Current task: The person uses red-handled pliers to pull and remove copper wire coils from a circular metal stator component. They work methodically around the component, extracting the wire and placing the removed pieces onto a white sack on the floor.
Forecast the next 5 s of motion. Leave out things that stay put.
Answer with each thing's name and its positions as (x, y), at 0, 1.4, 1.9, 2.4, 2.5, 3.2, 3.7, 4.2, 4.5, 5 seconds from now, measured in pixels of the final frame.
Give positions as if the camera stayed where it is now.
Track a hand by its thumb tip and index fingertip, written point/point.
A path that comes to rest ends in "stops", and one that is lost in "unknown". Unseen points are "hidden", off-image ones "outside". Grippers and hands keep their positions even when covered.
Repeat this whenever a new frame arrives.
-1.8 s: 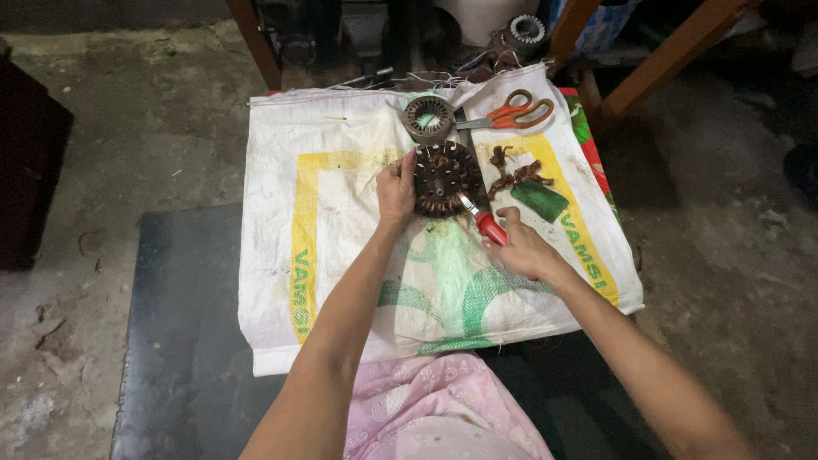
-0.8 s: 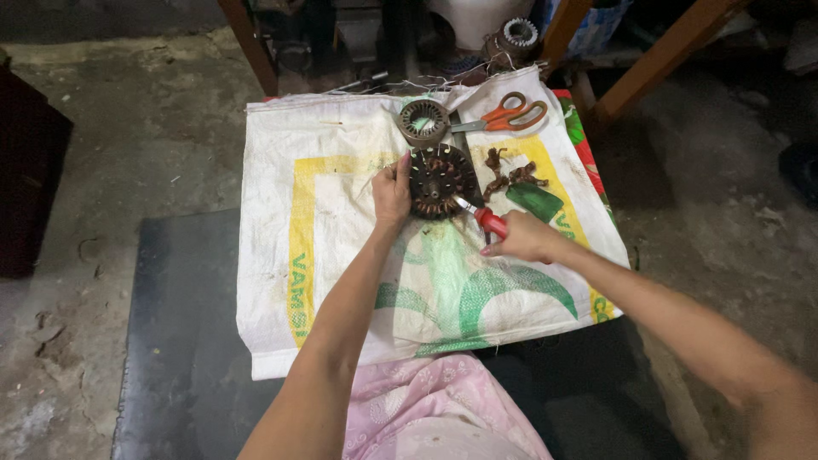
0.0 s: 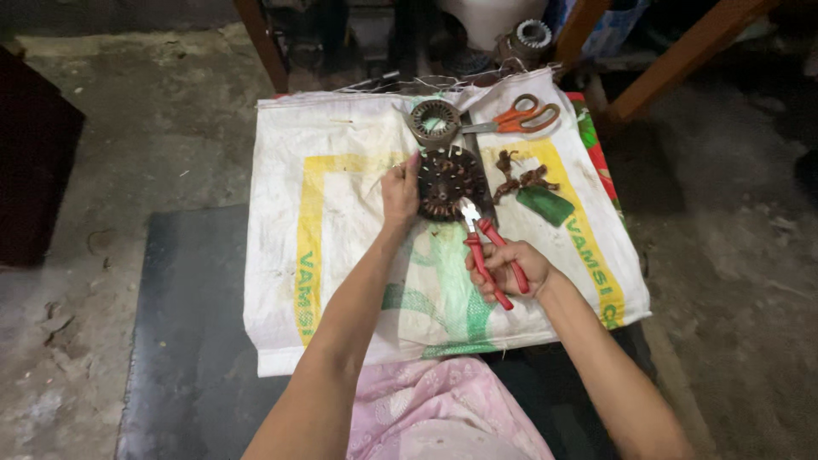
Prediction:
red-handled pliers: (486, 243) (493, 236) (487, 228) (485, 223) (488, 221) (497, 224) (497, 234) (485, 236) stops
right hand: (489, 261)/(472, 263) (502, 262)/(512, 256) (493, 253)/(490, 250) (485, 241)/(497, 246) (486, 240)/(496, 243) (516, 247)/(517, 242) (514, 254)/(512, 247) (505, 245)/(473, 233) (515, 265)/(508, 259) (504, 265)/(510, 261)

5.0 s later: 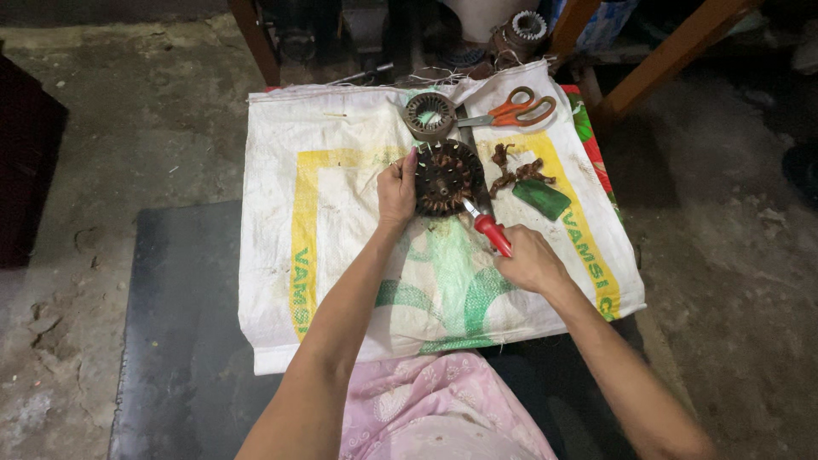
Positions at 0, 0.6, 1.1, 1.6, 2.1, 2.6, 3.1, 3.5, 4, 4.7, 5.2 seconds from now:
left hand: (414, 152)/(420, 167) (414, 152)/(417, 171) (415, 153)/(417, 170) (413, 153)/(416, 171) (414, 154)/(415, 175) (413, 154)/(416, 174) (414, 154)/(418, 173) (414, 152)/(417, 174) (413, 154)/(415, 171) (412, 155)/(416, 173) (411, 154)/(412, 182)
right hand: (504, 262)/(510, 257) (494, 250)/(491, 247) (486, 242)/(495, 248) (520, 242)/(519, 240) (516, 245)/(510, 243) (510, 242)/(484, 239) (504, 261)/(502, 248) (507, 254)/(505, 241) (502, 245)/(490, 235) (507, 241)/(499, 238) (506, 244)/(504, 242)

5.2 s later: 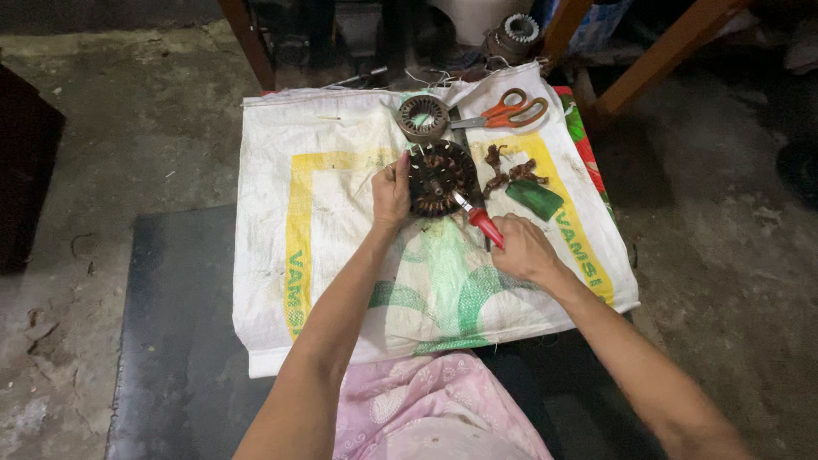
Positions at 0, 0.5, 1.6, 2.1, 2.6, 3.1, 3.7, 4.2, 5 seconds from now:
red-handled pliers: (483, 222) (479, 228) (500, 222) (497, 224) (480, 227) (488, 219) (489, 228) (481, 234) (514, 195)
left hand: (406, 155)/(408, 182) (407, 155)/(408, 182) (407, 154)/(413, 174) (407, 153)/(412, 178) (407, 154)/(413, 175) (408, 154)/(417, 171) (409, 154)/(412, 175) (410, 153)/(410, 178) (408, 153)/(418, 168)
right hand: (501, 242)/(498, 240) (494, 232)/(496, 232) (509, 245)/(517, 227) (502, 251)/(512, 236) (492, 256)/(488, 254) (496, 239)/(511, 247) (497, 249)/(491, 246) (495, 250)/(489, 249) (512, 220)/(510, 214)

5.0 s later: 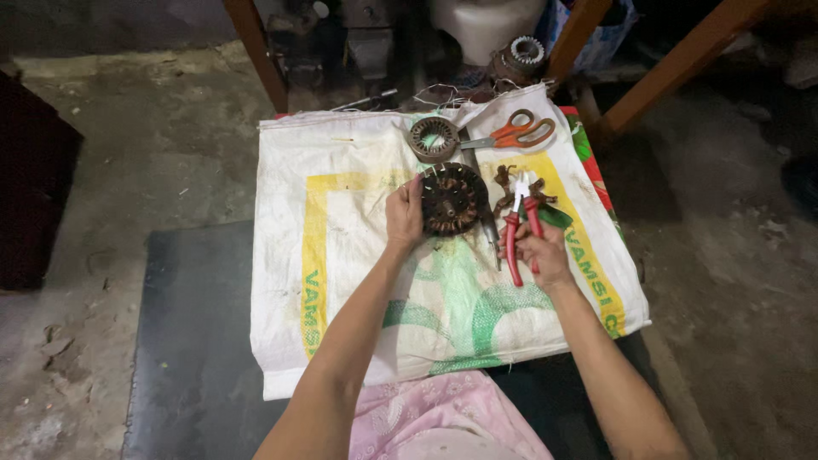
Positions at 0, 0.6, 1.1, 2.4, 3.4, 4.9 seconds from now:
red-handled pliers: (521, 218) (523, 219) (526, 220) (517, 215) (522, 216) (494, 248)
dark round stator with copper coils: (452, 199) (456, 199) (456, 202) (449, 198) (453, 181) (444, 189)
left hand: (417, 180)/(427, 193) (418, 177)/(419, 200) (420, 179)/(420, 202) (420, 189)/(412, 206) (458, 143)/(437, 163) (404, 174)/(411, 203)
right hand: (520, 243)/(518, 238) (521, 240)/(519, 237) (521, 241)/(522, 237) (516, 236)/(514, 231) (519, 236)/(518, 231) (504, 273)/(497, 267)

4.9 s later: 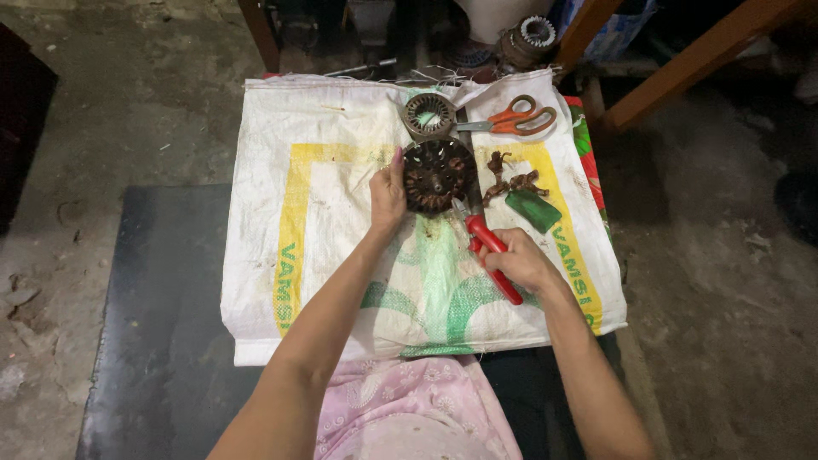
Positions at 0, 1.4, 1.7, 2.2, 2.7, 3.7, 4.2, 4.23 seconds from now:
left hand: (398, 153)/(403, 184) (404, 153)/(410, 163) (404, 154)/(412, 179) (404, 156)/(409, 160) (404, 155)/(413, 171) (396, 152)/(411, 176) (402, 154)/(419, 166) (403, 154)/(419, 165)
right hand: (489, 266)/(483, 259) (483, 255)/(478, 251) (482, 255)/(482, 252) (477, 256)/(472, 250) (471, 255)/(482, 242) (470, 259)/(493, 249) (463, 254)/(480, 269) (463, 253)/(480, 268)

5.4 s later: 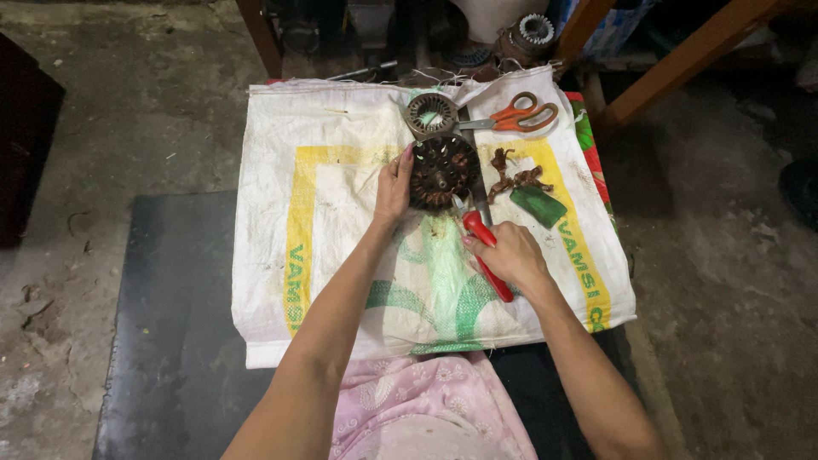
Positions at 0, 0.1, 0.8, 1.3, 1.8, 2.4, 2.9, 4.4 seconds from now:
left hand: (409, 154)/(417, 150) (408, 154)/(415, 149) (408, 154)/(421, 159) (403, 152)/(421, 168) (406, 151)/(421, 163) (408, 153)/(417, 149) (409, 152)/(422, 158) (407, 150)/(419, 157)
right hand: (465, 240)/(483, 257) (464, 240)/(484, 256) (457, 255)/(489, 241) (474, 253)/(496, 236) (495, 256)/(492, 254) (473, 244)/(495, 251) (472, 240)/(494, 250) (466, 244)/(484, 240)

